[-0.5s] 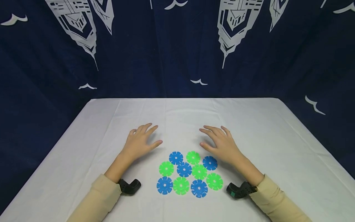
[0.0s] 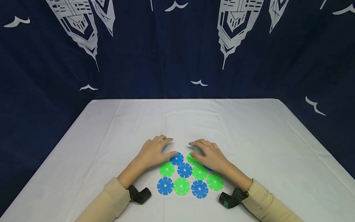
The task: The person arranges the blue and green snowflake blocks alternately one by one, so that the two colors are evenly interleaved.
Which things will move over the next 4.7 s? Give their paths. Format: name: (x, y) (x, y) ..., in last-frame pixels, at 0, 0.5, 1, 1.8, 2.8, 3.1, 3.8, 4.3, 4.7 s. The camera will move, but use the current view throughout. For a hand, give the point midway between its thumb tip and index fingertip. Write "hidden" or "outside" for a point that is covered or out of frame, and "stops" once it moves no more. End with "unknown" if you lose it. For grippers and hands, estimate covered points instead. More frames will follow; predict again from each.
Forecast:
blue snowflake block: (176, 158) (176, 158) (177, 159) (176, 156) (153, 144) (146, 143) stops
green snowflake block: (192, 158) (192, 158) (193, 158) (194, 156) (193, 157) (193, 158) (193, 158) (190, 154) (174, 145)
left hand: (178, 146) (181, 153) (183, 157) (181, 155) (159, 141) (151, 141) (151, 143) stops
right hand: (193, 149) (195, 153) (194, 156) stops

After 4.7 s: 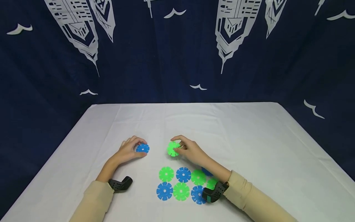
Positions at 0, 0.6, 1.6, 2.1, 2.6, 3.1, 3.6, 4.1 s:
green snowflake block: (174, 149) (160, 147) (158, 148) stops
right hand: (176, 145) (163, 143) (161, 149) (161, 149) (161, 147) (162, 149) (180, 157) (189, 168)

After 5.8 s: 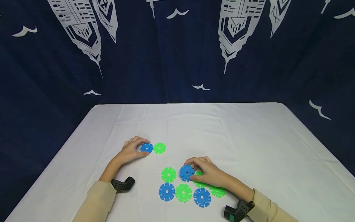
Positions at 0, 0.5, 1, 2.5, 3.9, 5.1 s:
blue snowflake block: (187, 173) (187, 172) (188, 170) (174, 146) stops
right hand: (190, 172) (190, 170) (191, 167) (178, 143) (176, 149) (177, 150)

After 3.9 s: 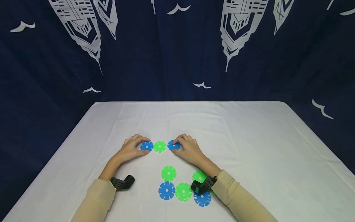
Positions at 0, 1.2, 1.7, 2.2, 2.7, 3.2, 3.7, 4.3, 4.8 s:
right hand: (176, 148) (177, 149) (175, 146) (173, 148) (175, 162) (177, 169) (176, 170) (174, 174) (175, 173)

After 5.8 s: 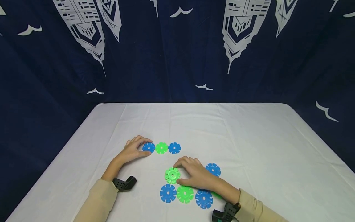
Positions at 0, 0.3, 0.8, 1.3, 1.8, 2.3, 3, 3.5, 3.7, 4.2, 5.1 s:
green snowflake block: (172, 175) (174, 174) (175, 173) (186, 157) (192, 149) (192, 149) (191, 148) (189, 148) stops
right hand: (178, 175) (180, 173) (180, 170) (190, 152) (199, 147) (198, 149) (196, 153) (195, 152) (195, 152) (194, 153) (186, 156)

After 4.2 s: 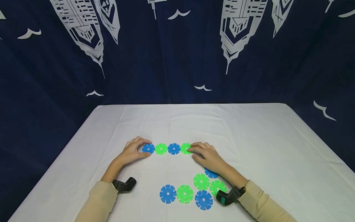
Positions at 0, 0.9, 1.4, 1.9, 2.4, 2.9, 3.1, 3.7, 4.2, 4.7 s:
blue snowflake block: (168, 194) (168, 194) (168, 194) (168, 194) (168, 194) (169, 187) (169, 185) (170, 182) (179, 168) (193, 153)
right hand: (193, 154) (185, 157) (173, 178) (170, 190) (170, 193) (170, 187) (171, 185) (171, 180) (183, 165) (196, 150)

